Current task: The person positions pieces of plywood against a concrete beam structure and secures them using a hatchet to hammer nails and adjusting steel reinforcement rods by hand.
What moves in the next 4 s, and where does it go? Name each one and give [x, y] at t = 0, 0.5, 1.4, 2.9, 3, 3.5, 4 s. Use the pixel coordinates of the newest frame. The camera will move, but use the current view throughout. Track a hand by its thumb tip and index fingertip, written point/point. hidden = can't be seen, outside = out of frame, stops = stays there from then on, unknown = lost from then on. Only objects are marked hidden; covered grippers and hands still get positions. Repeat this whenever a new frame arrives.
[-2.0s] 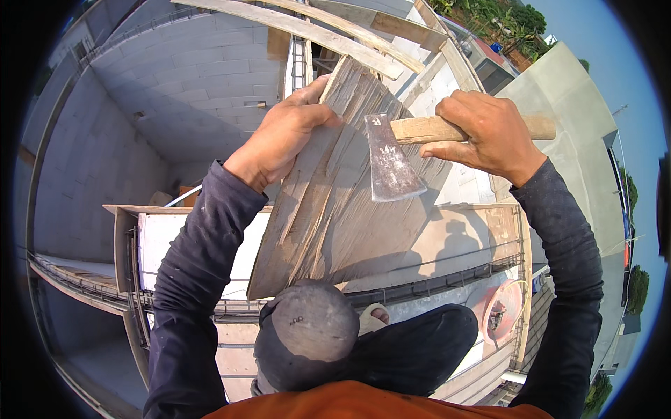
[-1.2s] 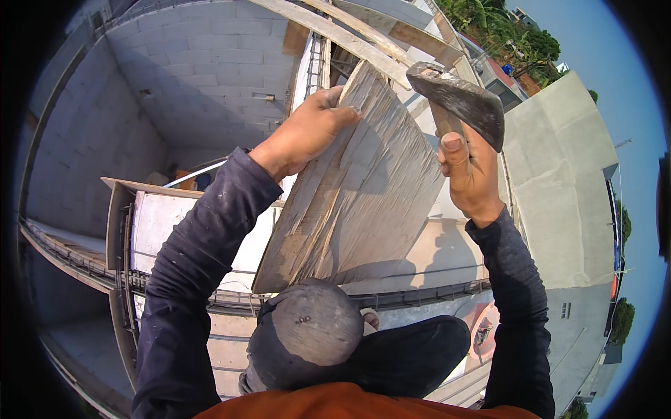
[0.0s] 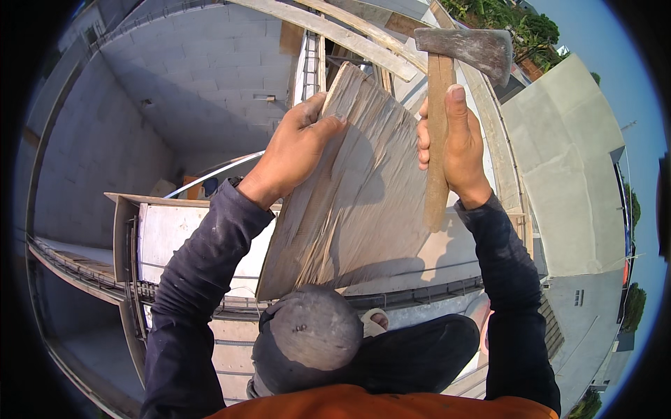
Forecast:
weathered plywood sheet: [351, 186] [348, 191] [349, 204] [348, 223] stops
wooden-handled hatchet: [446, 94] [465, 104] [387, 131] [416, 285] stops
bundle of thin steel rods: hidden hidden hidden [488, 166] [488, 166] [475, 189] [467, 191]
left hand: [343, 120]/[342, 102] [335, 125]/[334, 105] [307, 134]/[315, 119] [209, 232]/[194, 224] [200, 234]/[184, 227] [192, 213]/[177, 201] [235, 199]/[221, 181]
right hand: [457, 89]/[421, 119] [467, 102]/[429, 123] [377, 140]/[380, 161] [444, 183]/[454, 182] [442, 188]/[453, 195] [475, 206]/[474, 209] [451, 224]/[463, 226]

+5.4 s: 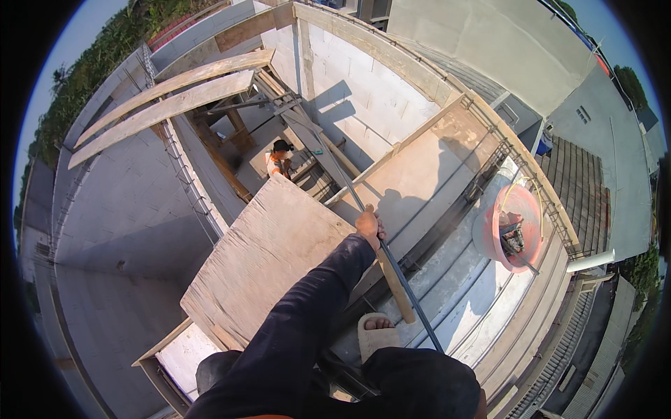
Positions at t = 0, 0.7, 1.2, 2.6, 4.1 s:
weathered plywood sheet: [267, 260] [267, 260] [267, 260] [282, 279] [283, 284]
wooden-handled hatchet: [390, 278] [390, 278] [390, 278] [394, 267] [236, 219]
bundle of thin steel rods: [369, 222] [520, 225] [453, 198] [319, 205] [319, 205]
left hand: [373, 203]/[380, 214] [480, 291]/[478, 299] [246, 243]/[247, 241] [202, 275]/[198, 272] [214, 252]/[216, 261]
right hand: [454, 393]/[458, 385] [472, 314]/[461, 331] [463, 326]/[457, 336] [414, 296]/[422, 292] [274, 227]/[257, 206]

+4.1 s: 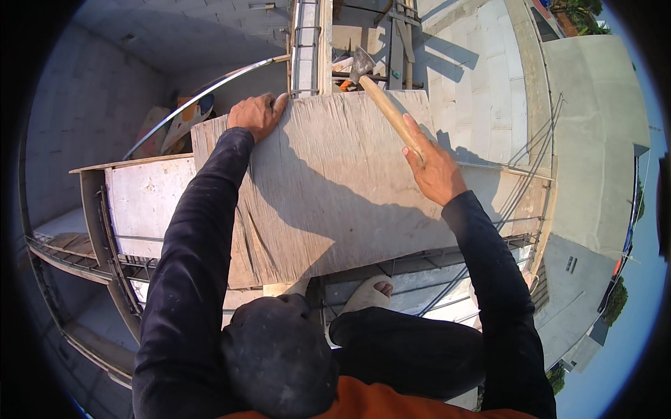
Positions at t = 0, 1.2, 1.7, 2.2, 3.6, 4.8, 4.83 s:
weathered plywood sheet: [327, 186] [330, 184] [328, 185] [330, 185] [328, 195] [317, 198] [317, 199]
wooden-handled hatchet: [386, 105] [383, 96] [392, 100] [393, 102] [401, 127] [325, 161] [328, 164]
left hand: [284, 98]/[270, 105] [287, 96]/[273, 103] [287, 97]/[273, 105] [288, 99]/[274, 106] [285, 103]/[274, 111] [272, 107]/[264, 121] [274, 106]/[265, 120]
right hand: [407, 147]/[411, 111] [400, 140]/[407, 110] [415, 151]/[422, 120] [412, 158]/[423, 124] [397, 174]/[413, 149] [382, 206]/[368, 173] [383, 206]/[370, 174]

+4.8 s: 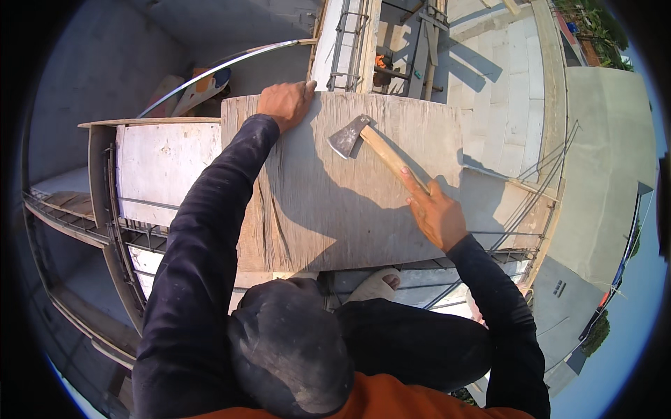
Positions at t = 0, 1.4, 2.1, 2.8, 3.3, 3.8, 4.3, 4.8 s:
wooden-handled hatchet: [380, 149] [362, 95] [393, 114] [382, 132] [369, 127] [388, 108] [358, 113] [355, 119]
right hand: [410, 199]/[404, 166] [393, 138]/[396, 106] [401, 132]/[387, 143] [380, 148]/[362, 158] [383, 145]/[369, 153] [385, 147]/[386, 139] [369, 158]/[387, 134] [369, 169]/[383, 143]

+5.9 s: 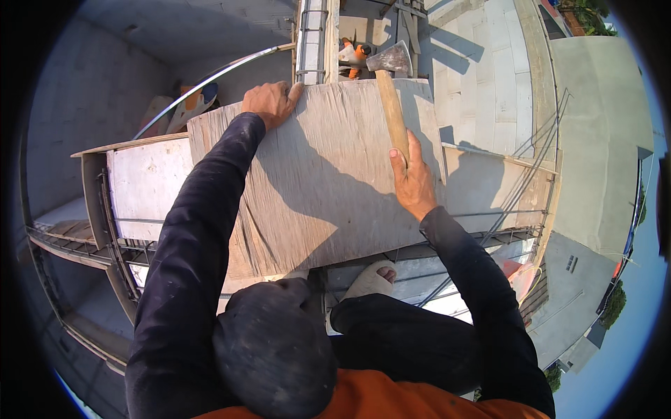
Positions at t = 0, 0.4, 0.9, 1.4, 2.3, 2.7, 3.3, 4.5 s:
weathered plywood sheet: [323, 176] [321, 175] [332, 172] [431, 186] [338, 251] [328, 239] [340, 231] [445, 243]
wooden-handled hatchet: [391, 103] [386, 103] [479, 181] [418, 257] hidden hidden hidden hidden
left hand: [300, 86]/[284, 96] [296, 85]/[281, 95] [298, 94]/[277, 88] [305, 179]/[270, 160] [255, 304]/[239, 301] [236, 294]/[217, 286] [248, 303]/[218, 289] [395, 322]/[399, 302]
right hand: [392, 153]/[406, 133] [390, 147]/[402, 131] [470, 219]/[478, 209] [405, 287]/[421, 281] [425, 315]/[417, 300] [414, 303]/[417, 297] [418, 309]/[419, 304] [413, 315]/[417, 296]

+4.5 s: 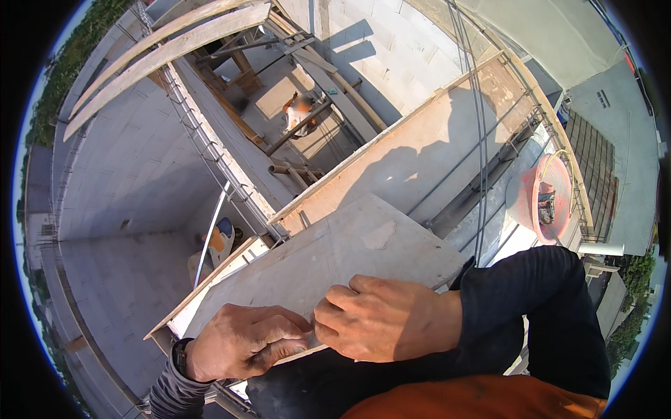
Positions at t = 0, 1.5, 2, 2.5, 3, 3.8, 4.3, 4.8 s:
weathered plywood sheet: [335, 267] [311, 271] [257, 300] [261, 315] [261, 318] [272, 305] [279, 293] [250, 324]
left hand: [303, 354]/[301, 338] [296, 346]/[297, 337] [306, 346]/[306, 334] [176, 250]/[173, 242] [228, 373]/[234, 358] [238, 372]/[235, 367] [179, 337]/[189, 341] [147, 338]/[149, 338]
right hand: [344, 339]/[342, 321] [349, 346]/[331, 325] [349, 339]/[330, 318] [361, 334]/[325, 313] [366, 333]/[322, 312] [357, 328]/[326, 313] [364, 321]/[333, 309] [381, 322]/[336, 303]

